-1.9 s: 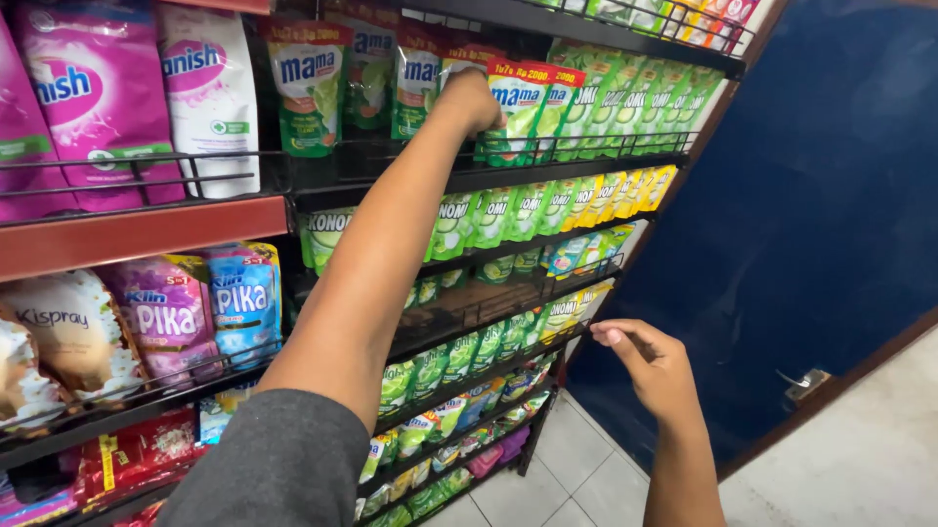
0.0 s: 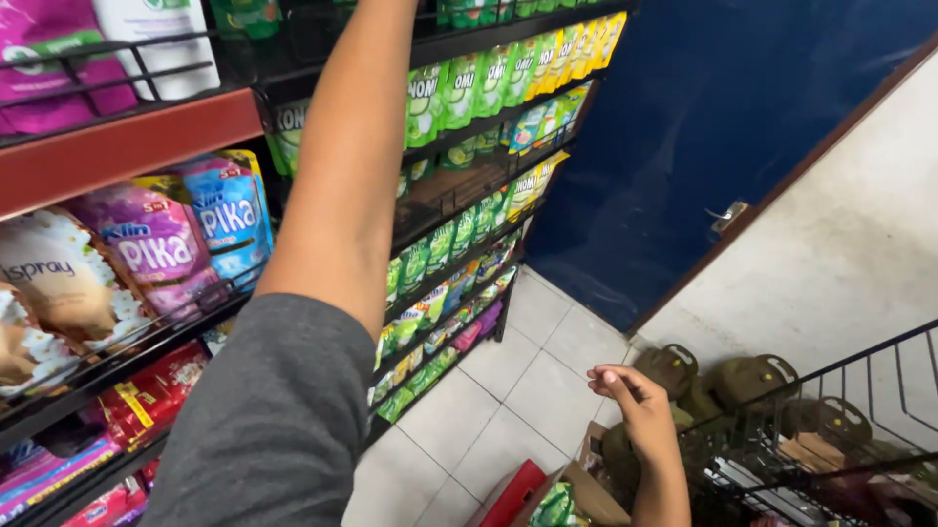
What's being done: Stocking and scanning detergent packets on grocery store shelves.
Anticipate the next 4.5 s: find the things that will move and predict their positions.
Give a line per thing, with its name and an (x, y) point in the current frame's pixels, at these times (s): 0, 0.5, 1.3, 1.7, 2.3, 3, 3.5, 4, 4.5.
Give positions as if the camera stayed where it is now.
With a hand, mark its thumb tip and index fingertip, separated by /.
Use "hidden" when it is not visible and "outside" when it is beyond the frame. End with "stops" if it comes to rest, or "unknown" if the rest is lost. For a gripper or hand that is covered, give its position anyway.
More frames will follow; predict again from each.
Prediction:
green Mama Lemon detergent pouch: hidden hidden hidden hidden outside (536, 495) (403, 478) outside outside
right hand: (609, 375)/(597, 373) (572, 468)/(568, 467) outside outside outside (557, 501)/(547, 496) (430, 511)/(444, 517) outside outside

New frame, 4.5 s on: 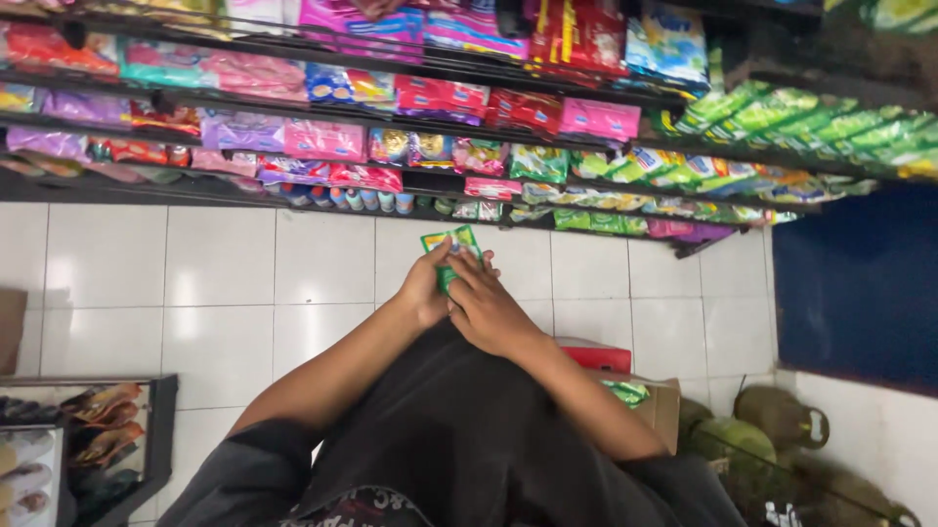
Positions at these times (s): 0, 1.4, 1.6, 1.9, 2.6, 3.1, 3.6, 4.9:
green Mama Lemon detergent pouch: (453, 255) (381, 176) (381, 174) (372, 168) (217, 179) (223, 195) (263, 153) (517, 255)
black handheld barcode scanner: hidden hidden hidden (496, 46) (283, 267) (284, 278) (448, 70) hidden
left hand: (447, 236)/(484, 250) (356, 154)/(389, 146) (355, 153)/(388, 146) (352, 144)/(384, 145) (186, 170)/(237, 161) (183, 181)/(240, 171) (231, 158)/(276, 140) (478, 269)/(488, 230)
right hand: (450, 306)/(453, 292) outside outside (493, 104)/(527, 43) (307, 303)/(316, 278) (306, 313)/(316, 298) (451, 130)/(471, 122) (506, 288)/(509, 269)

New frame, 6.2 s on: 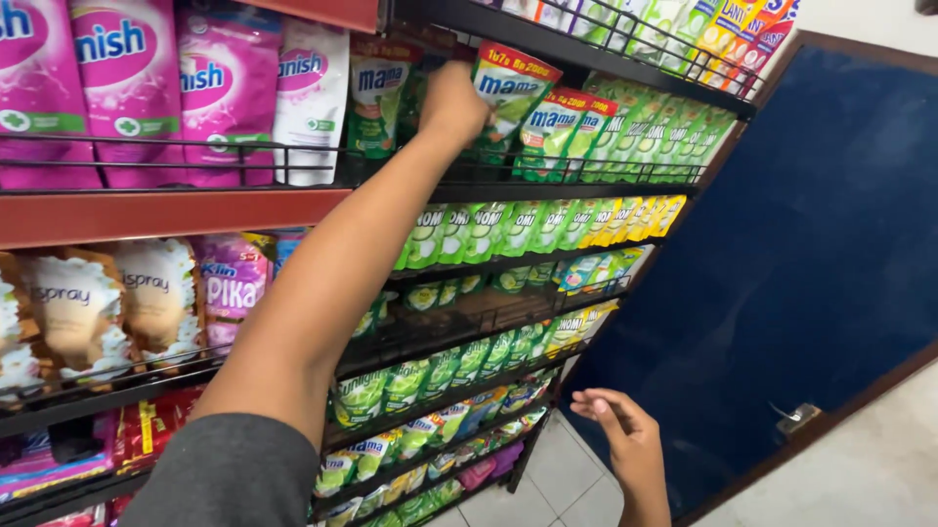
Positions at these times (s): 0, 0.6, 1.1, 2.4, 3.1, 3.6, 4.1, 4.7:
green Mama Lemon detergent pouch: (506, 100) (517, 129) (517, 127) (527, 129) hidden hidden hidden hidden
left hand: (493, 119)/(483, 96) (502, 147)/(485, 129) (506, 145)/(484, 115) (515, 143)/(496, 117) outside outside outside outside
right hand: (597, 401)/(586, 393) (594, 411)/(582, 404) (600, 426)/(588, 418) (606, 481)/(595, 470) outside outside outside outside

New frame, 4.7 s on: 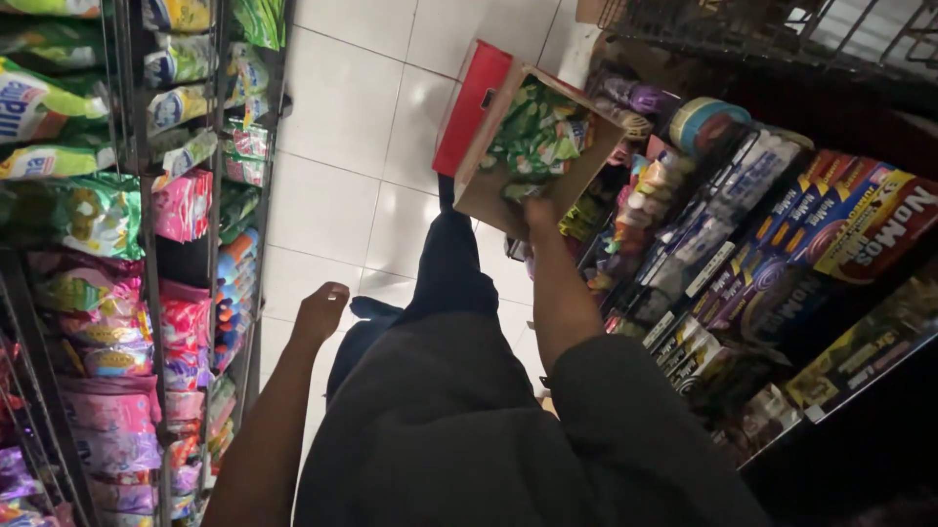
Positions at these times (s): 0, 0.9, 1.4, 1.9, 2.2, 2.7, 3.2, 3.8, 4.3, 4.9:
green Mama Lemon detergent pouch: (523, 190) (527, 190) (438, 236) (203, 333) (163, 406) (126, 490) outside outside outside outside
left hand: (346, 293)/(347, 291) (326, 315)/(329, 309) (376, 309)/(357, 258) (238, 389)/(235, 335) (210, 451)/(203, 406) (185, 508)/(164, 484) outside outside outside outside
right hand: (523, 196)/(523, 200) (520, 197)/(535, 184) (454, 236)/(447, 220) (273, 352)/(272, 318) (234, 424)/(241, 397) (172, 502)/(179, 479) outside outside outside outside

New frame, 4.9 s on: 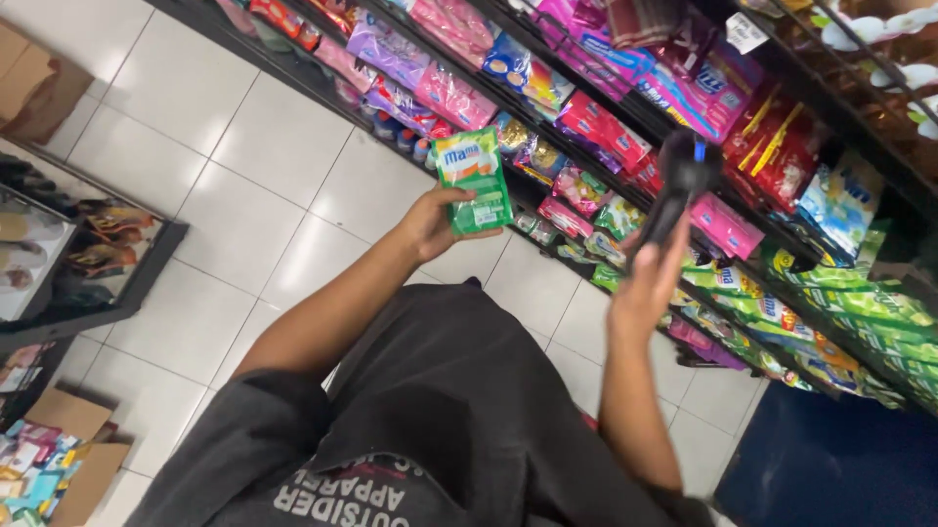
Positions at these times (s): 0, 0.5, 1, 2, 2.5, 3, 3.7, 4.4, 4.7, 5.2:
green Mama Lemon detergent pouch: (473, 181) (475, 184) (479, 200) (541, 176) (518, 206) (630, 307) (909, 431) outside outside outside
black handheld barcode scanner: (676, 190) (509, 302) (502, 304) (722, 108) (709, 94) stops
left hand: (471, 194)/(482, 168) (463, 214)/(480, 175) (462, 232)/(487, 193) (512, 160)/(551, 165) (530, 211)/(519, 187) (604, 317)/(625, 271) (899, 462)/(905, 431) outside outside outside
right hand: (641, 243)/(679, 206) (498, 352)/(503, 310) (490, 356)/(493, 316) (696, 135)/(744, 115) (586, 208)/(613, 179) (609, 337)/(613, 320) (911, 519)/(910, 501) outside outside outside

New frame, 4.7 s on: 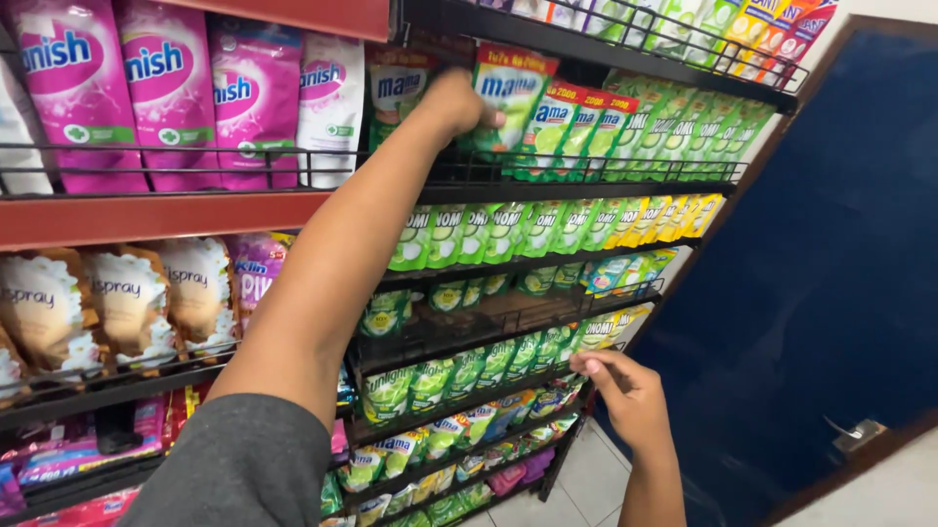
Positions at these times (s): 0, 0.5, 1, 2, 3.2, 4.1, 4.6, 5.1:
green Mama Lemon detergent pouch: (506, 100) (509, 127) (511, 126) hidden hidden hidden hidden hidden
left hand: (502, 122)/(491, 103) (489, 148)/(481, 141) (497, 146)/(477, 136) (492, 478)/(489, 468) outside outside outside outside
right hand: (591, 362)/(580, 355) (580, 366)/(570, 360) (592, 381)/(582, 376) outside outside outside outside outside

